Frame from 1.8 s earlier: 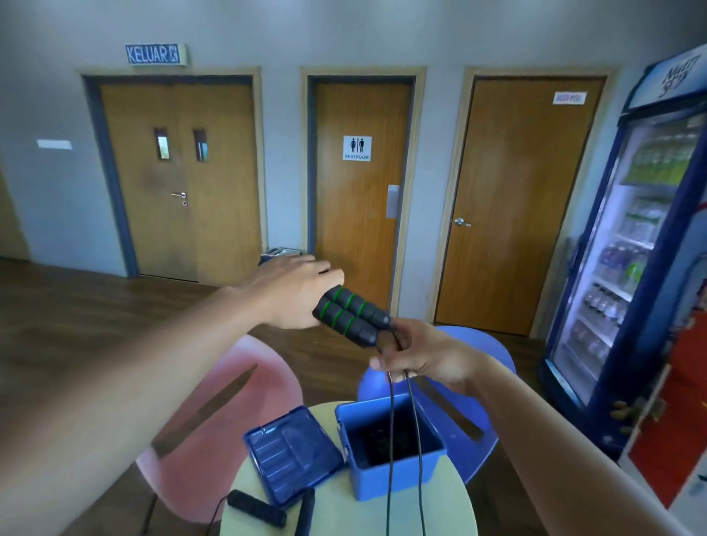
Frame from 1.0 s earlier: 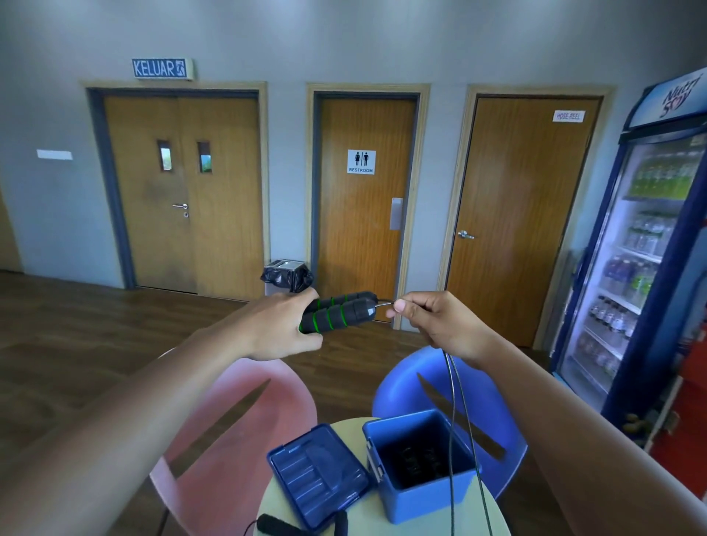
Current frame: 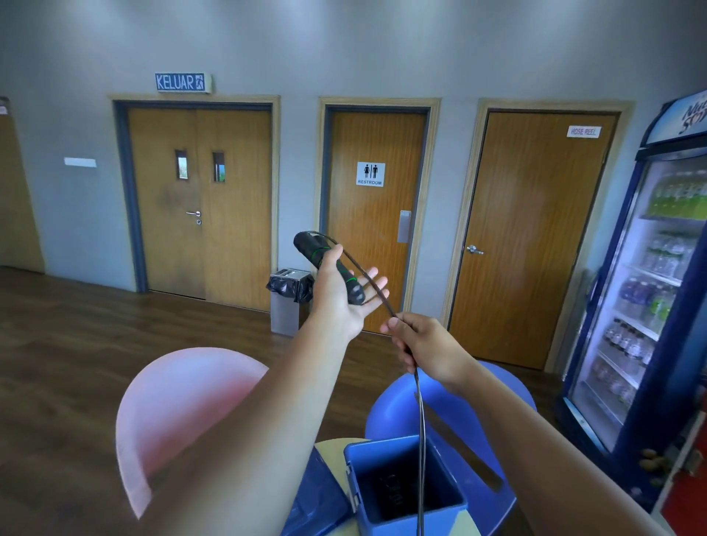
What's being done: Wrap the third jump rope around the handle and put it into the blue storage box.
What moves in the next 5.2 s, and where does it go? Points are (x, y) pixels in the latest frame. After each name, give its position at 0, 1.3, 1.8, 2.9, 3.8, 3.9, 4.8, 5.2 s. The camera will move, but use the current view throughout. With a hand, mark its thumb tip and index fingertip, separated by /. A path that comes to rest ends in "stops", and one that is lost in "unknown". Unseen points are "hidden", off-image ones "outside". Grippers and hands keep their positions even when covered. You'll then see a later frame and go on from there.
black jump rope with green-striped handles: (329, 266) (395, 266) (350, 249) (375, 222) (405, 300) (412, 305) (369, 270) (375, 324)
left hand: (350, 245)/(361, 267) (380, 289)/(389, 269) (349, 270)/(339, 242) (376, 239)/(353, 221) (399, 295)/(398, 262) (407, 277)/(403, 261) (382, 273)/(353, 254) (370, 301)/(365, 283)
right hand: (391, 318)/(382, 335) (428, 277)/(417, 288) (394, 295)/(404, 312) (404, 287)/(397, 290) (425, 255)/(442, 276) (428, 263)/(448, 287) (387, 327)/(380, 337) (418, 288)/(415, 303)

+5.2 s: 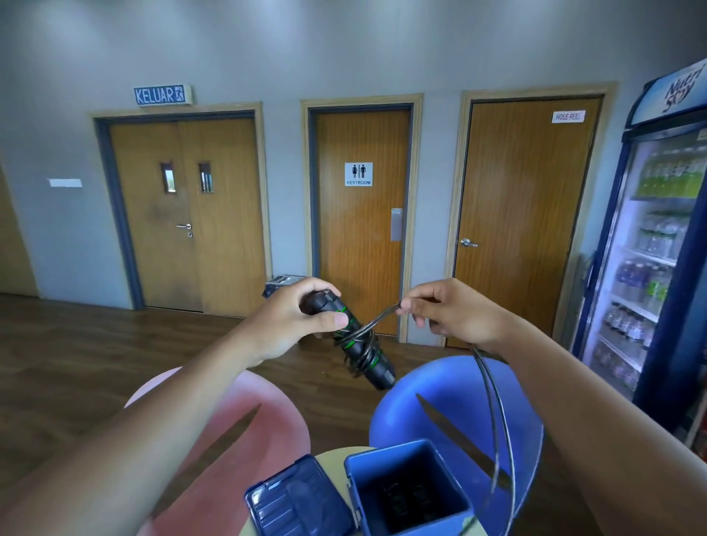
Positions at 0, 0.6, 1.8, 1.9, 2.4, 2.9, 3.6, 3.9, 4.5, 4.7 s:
black jump rope with green-striped handles: (355, 339) (348, 293) (352, 276) (328, 277) (326, 324) (322, 328) (324, 303) (329, 308) (328, 322) (331, 322)
left hand: (347, 317)/(342, 296) (331, 275)/(328, 289) (323, 247)/(316, 263) (316, 249)/(293, 262) (323, 301)/(309, 273) (340, 310)/(322, 273) (332, 332)/(316, 268) (340, 335)/(334, 276) (346, 305)/(349, 260) (349, 303)/(354, 264)
right hand: (398, 298)/(396, 313) (353, 335)/(337, 352) (340, 325)/(328, 342) (332, 342)/(327, 362) (355, 290)/(354, 303) (342, 288)/(340, 299) (336, 307)/(334, 312) (346, 298)/(346, 294) (363, 278)/(355, 271) (371, 272)/(363, 271)

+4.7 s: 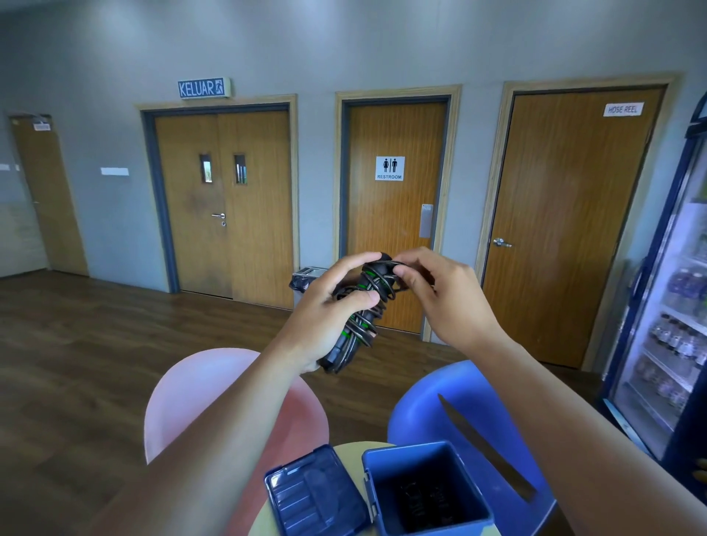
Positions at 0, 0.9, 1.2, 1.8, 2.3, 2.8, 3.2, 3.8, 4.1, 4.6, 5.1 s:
black jump rope with green-striped handles: (358, 315) (358, 329) (352, 335) (344, 334) (337, 317) (360, 317) (374, 315) (379, 307) (380, 311) (387, 323) (373, 314)
left hand: (377, 297)/(384, 257) (382, 296)/(387, 283) (372, 302)/(371, 289) (356, 304)/(356, 282) (347, 280)/(345, 260) (359, 266)/(378, 280) (363, 263)/(369, 287) (366, 256)/(377, 274) (375, 242)/(384, 272) (387, 250)/(389, 285) (346, 288)/(350, 314)
right hand: (401, 266)/(392, 265) (417, 281)/(404, 277) (410, 267)/(407, 274) (390, 269)/(402, 278) (376, 280)/(362, 280) (390, 262)/(370, 283) (395, 263)/(369, 284) (398, 247)/(370, 266) (410, 256)/(378, 267) (418, 272)/(391, 284) (416, 291)/(396, 289)

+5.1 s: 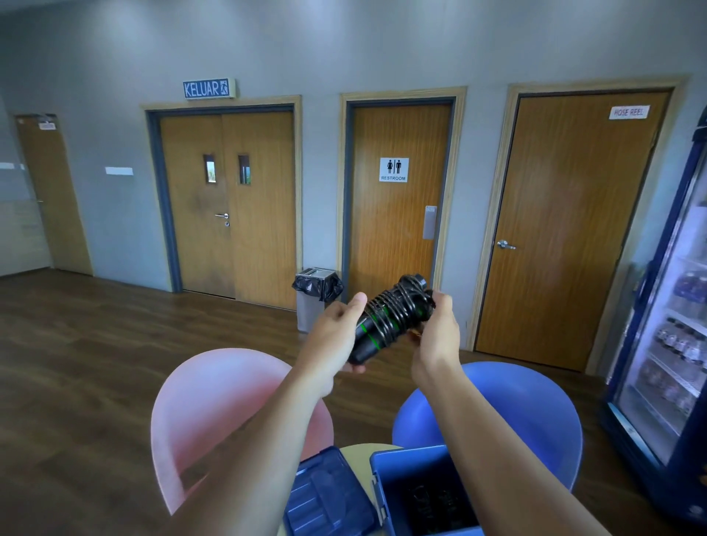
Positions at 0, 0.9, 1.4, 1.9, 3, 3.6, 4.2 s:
black jump rope with green-striped handles: (389, 316) (339, 327) (358, 349) (406, 393) (410, 508) (422, 520) (425, 526)
left hand: (363, 290)/(365, 316) (309, 291)/(297, 314) (338, 302)/(322, 337) (389, 380)/(385, 371) (384, 479)/(382, 479) outside/(398, 507) (400, 527)/(400, 481)
right hand: (432, 293)/(411, 291) (377, 286)/(370, 307) (412, 326)/(405, 362) (437, 391)/(426, 406) (422, 529)/outside (436, 528)/(431, 524) (436, 510)/(434, 515)

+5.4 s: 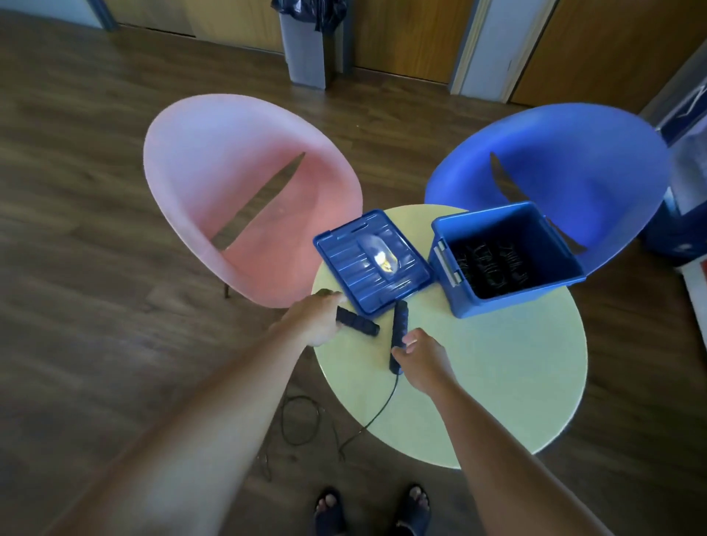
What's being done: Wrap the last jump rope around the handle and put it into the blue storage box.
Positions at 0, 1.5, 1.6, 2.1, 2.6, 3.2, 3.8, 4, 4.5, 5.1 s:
black jump rope with blue-striped handles: (378, 329) (544, 60) (609, 12) outside outside hidden hidden hidden hidden hidden
left hand: (337, 320)/(343, 297) (519, 119)/(502, 157) (589, 75)/(549, 127) outside unknown
right hand: (398, 347)/(403, 340) (555, 83)/(505, 116) (627, 31)/(566, 63) outside unknown

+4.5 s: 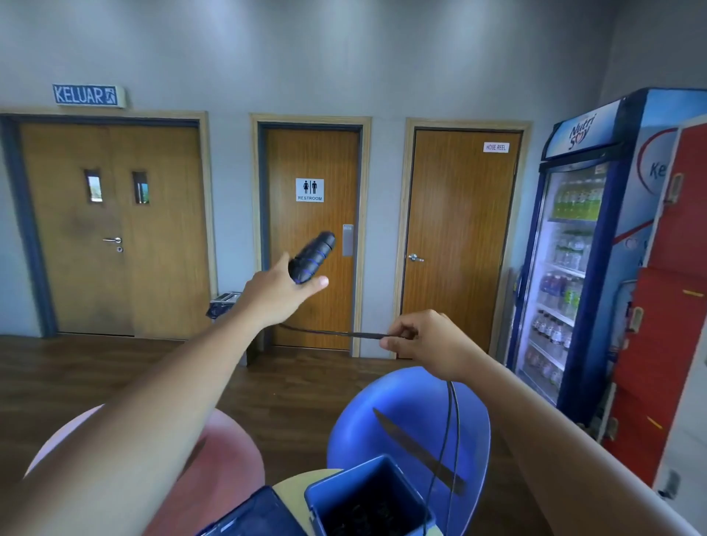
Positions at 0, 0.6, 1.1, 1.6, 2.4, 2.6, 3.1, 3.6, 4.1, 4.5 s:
black jump rope with blue-striped handles: (307, 262) (351, 321) (330, 279) (348, 291) (353, 284) (347, 273) (338, 300) (370, 327) (354, 271) (310, 258)
left hand: (327, 277)/(299, 272) (340, 329)/(345, 319) (322, 286)/(318, 276) (342, 303)/(348, 277) (340, 311)/(351, 287) (335, 297)/(334, 266) (318, 321)/(328, 290) (341, 350)/(363, 313) (341, 280)/(340, 273) (308, 272)/(296, 250)
right hand: (377, 339)/(386, 347) (366, 301)/(379, 314) (374, 316)/(356, 329) (388, 295)/(397, 322) (400, 300)/(390, 334) (380, 315)/(374, 330) (375, 292)/(370, 286) (398, 300)/(410, 312) (381, 300)/(362, 305) (353, 312)/(349, 327)

